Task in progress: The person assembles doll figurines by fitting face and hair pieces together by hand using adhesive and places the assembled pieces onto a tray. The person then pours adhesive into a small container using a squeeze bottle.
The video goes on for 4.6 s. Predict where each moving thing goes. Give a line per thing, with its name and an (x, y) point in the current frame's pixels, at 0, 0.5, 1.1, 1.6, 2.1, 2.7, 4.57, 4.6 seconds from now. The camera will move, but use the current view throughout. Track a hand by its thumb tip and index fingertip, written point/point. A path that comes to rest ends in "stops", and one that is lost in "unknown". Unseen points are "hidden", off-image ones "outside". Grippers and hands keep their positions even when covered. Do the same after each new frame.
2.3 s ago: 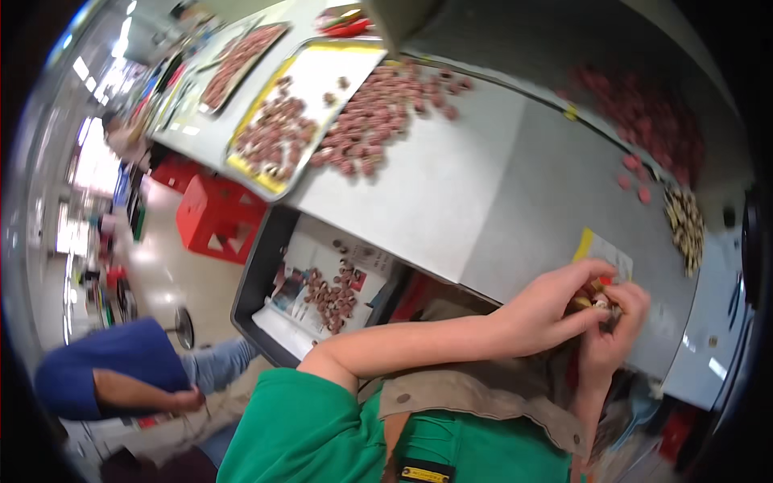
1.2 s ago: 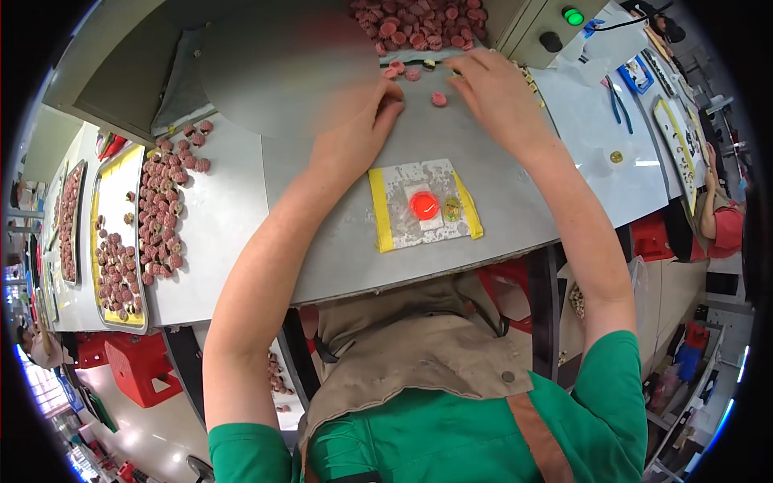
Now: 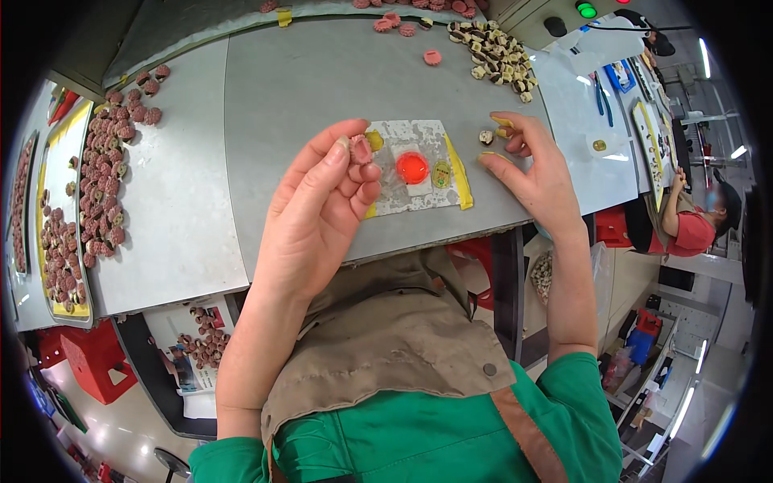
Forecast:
pink doll hair cap: (360, 149) (366, 155) (367, 153) (389, 160) (429, 188) (447, 185) hidden hidden
cream and brown doll face piece: (487, 138) (430, 170) (412, 173) (416, 158) (440, 190) (455, 190) hidden hidden
pink doll hair cap: (432, 57) (432, 57) (432, 57) (432, 57) (432, 57) (432, 57) (291, 127) (297, 132)
left hand: (328, 148)/(359, 122) (337, 157)/(362, 127) (341, 156)/(362, 127) (359, 157)/(387, 138) (423, 188)/(413, 147) (459, 197)/(442, 139) (311, 106)/(324, 88) (324, 116)/(335, 96)
right hand: (488, 152)/(497, 126) (453, 174)/(445, 156) (433, 180)/(419, 164) (436, 175)/(427, 145) (427, 210)/(438, 173) (430, 196)/(453, 173) (531, 141)/(524, 124) (527, 141)/(519, 125)

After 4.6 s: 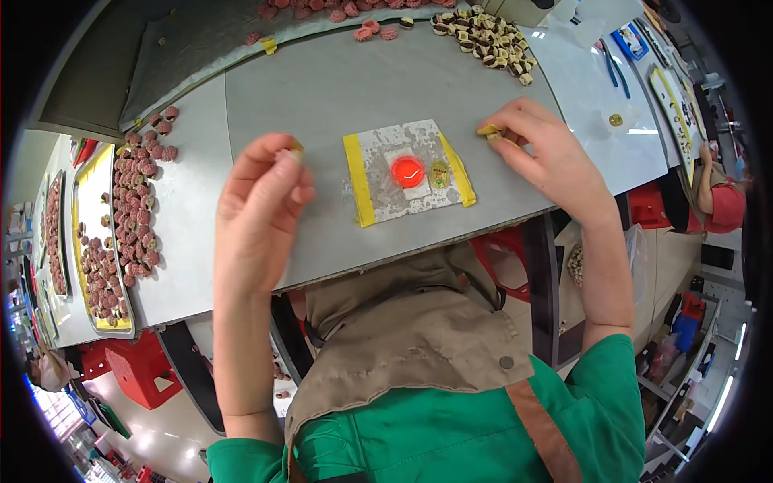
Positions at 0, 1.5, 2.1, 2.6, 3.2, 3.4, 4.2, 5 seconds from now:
pink doll hair cap: (294, 158) (352, 175) (357, 175) (363, 173) (384, 182) (408, 205) (404, 224) hidden
cream and brown doll face piece: (493, 135) (383, 185) (380, 190) (388, 188) (377, 198) (407, 221) (385, 246) hidden
left hand: (279, 160)/(291, 137) (299, 195)/(322, 165) (298, 201)/(322, 164) (308, 200)/(332, 169) (355, 212)/(355, 187) (384, 216)/(374, 182) (382, 251)/(346, 188) (207, 98)/(200, 74)
right hand: (503, 135)/(493, 119) (402, 194)/(383, 173) (398, 193)/(382, 178) (400, 199)/(389, 183) (383, 216)/(380, 187) (390, 231)/(393, 194) (372, 247)/(374, 219) (478, 68)/(469, 51)

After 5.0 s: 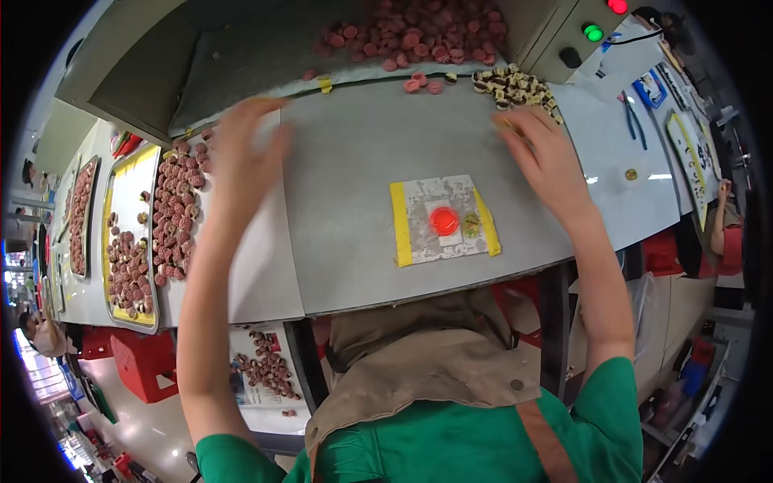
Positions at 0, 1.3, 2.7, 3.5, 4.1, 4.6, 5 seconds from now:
pink doll hair cap: hidden (390, 237) (379, 240) (417, 250) (459, 241) hidden hidden
cream and brown doll face piece: hidden (490, 187) (418, 236) (425, 252) (466, 243) hidden hidden
left hand: (284, 130)/(277, 106) (363, 232)/(394, 210) (364, 246)/(380, 217) (411, 257)/(409, 232) (468, 252)/(449, 202) (201, 251)/(195, 233) (154, 221)/(134, 210)
right hand: (513, 137)/(507, 121) (503, 193)/(496, 181) (435, 241)/(421, 230) (422, 265)/(423, 240) (443, 250)/(458, 230) (453, 323)/(461, 292) (532, 212)/(531, 193)

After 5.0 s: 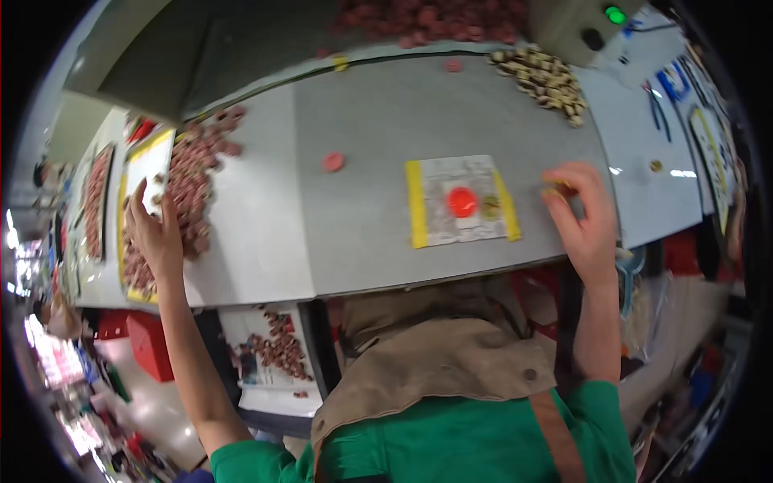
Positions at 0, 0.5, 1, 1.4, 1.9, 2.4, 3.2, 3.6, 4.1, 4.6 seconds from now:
pink doll hair cap: (333, 162) (333, 162) (335, 169) (336, 175) (397, 187) (423, 189) (415, 185) (427, 190) (442, 192) (449, 222)
cream and brown doll face piece: hidden hidden (530, 161) (513, 164) (509, 168) (456, 199) (455, 203) (444, 196) (451, 198) (464, 225)
left hand: (164, 195)/(145, 185) (369, 144)/(358, 122) (366, 186)/(358, 167) (342, 184)/(336, 165) (395, 201)/(393, 172) (397, 192)/(415, 169) (391, 194)/(406, 169) (404, 199)/(415, 176) (431, 213)/(429, 187) (464, 235)/(435, 177)
right hand: (552, 193)/(550, 172) (533, 91)/(532, 79) (539, 169)/(534, 154) (523, 177)/(512, 150) (518, 177)/(515, 162) (468, 207)/(459, 192) (470, 210)/(459, 196) (457, 206)/(451, 187) (456, 213)/(454, 192) (447, 229)/(453, 206)

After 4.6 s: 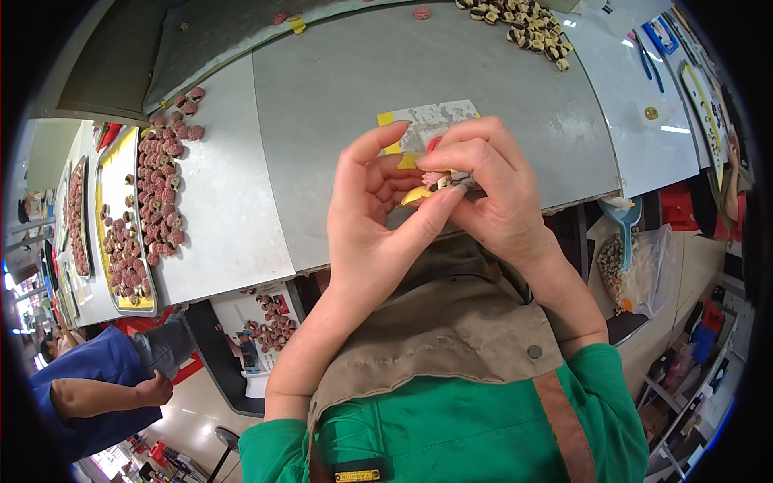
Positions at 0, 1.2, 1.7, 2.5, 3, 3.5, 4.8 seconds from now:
pink doll hair cap: (422, 13) (422, 13) (402, 55) (365, 150) (380, 149) (381, 144) (387, 149)
cream and brown doll face piece: hidden hidden hidden (509, 108) (489, 116) (426, 168) (427, 169)
left hand: (447, 194)/(403, 128) (196, 108)/(192, 89) (419, 28)/(419, 16) (332, 164)/(355, 128) (323, 168)/(352, 132) (326, 170)/(353, 136) (326, 175)/(353, 136)
right hand: (426, 190)/(429, 160) (573, 87)/(566, 66) (484, 30)/(482, 15) (523, 117)/(524, 92) (499, 126)/(493, 106) (453, 175)/(429, 159) (446, 178)/(429, 158)

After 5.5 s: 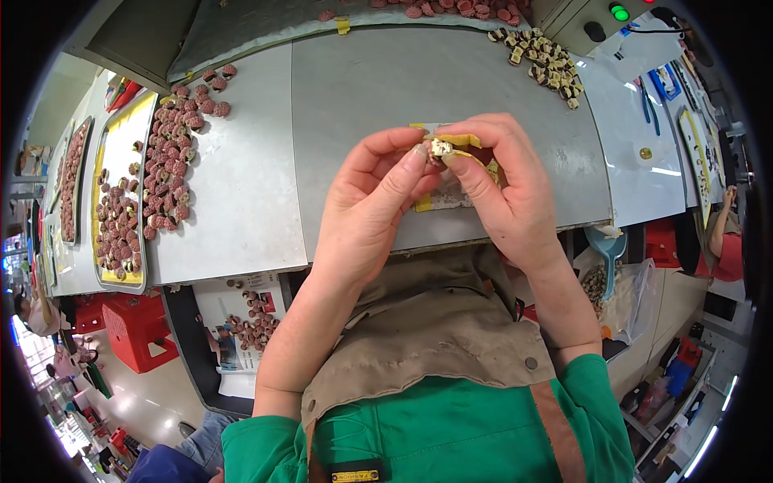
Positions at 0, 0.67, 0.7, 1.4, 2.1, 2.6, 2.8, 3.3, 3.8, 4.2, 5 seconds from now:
pink doll hair cap: (429, 149) (462, 178) (463, 178) (454, 178) hidden hidden hidden hidden hidden hidden hidden
cream and brown doll face piece: (441, 147) (474, 179) (474, 180) (462, 180) hidden hidden hidden hidden hidden hidden hidden
pink doll hair cap: hidden hidden hidden hidden hidden hidden (424, 37) (417, 70) (420, 137) (426, 148) (430, 149)
cream and brown doll face piece: hidden hidden hidden hidden hidden hidden hidden (545, 130) (530, 140) (464, 163) (469, 170)
left hand: (410, 154)/(422, 134) (451, 176)/(429, 129) (456, 179)/(432, 130) (465, 194)/(446, 137) (124, 195)/(118, 185) (423, 7)/outside (405, 23)/(407, 12) (439, 79)/(435, 64) (426, 146)/(428, 125) (416, 151)/(427, 125) (412, 152)/(427, 127)
right hand: (457, 159)/(448, 138) (459, 200)/(464, 161) (458, 199)/(465, 161) (450, 187)/(462, 166) (559, 152)/(557, 136) (532, 51)/(532, 39) (535, 69)/(535, 56) (540, 145)/(543, 121) (540, 150)/(536, 134) (481, 175)/(470, 156) (487, 179)/(475, 161)

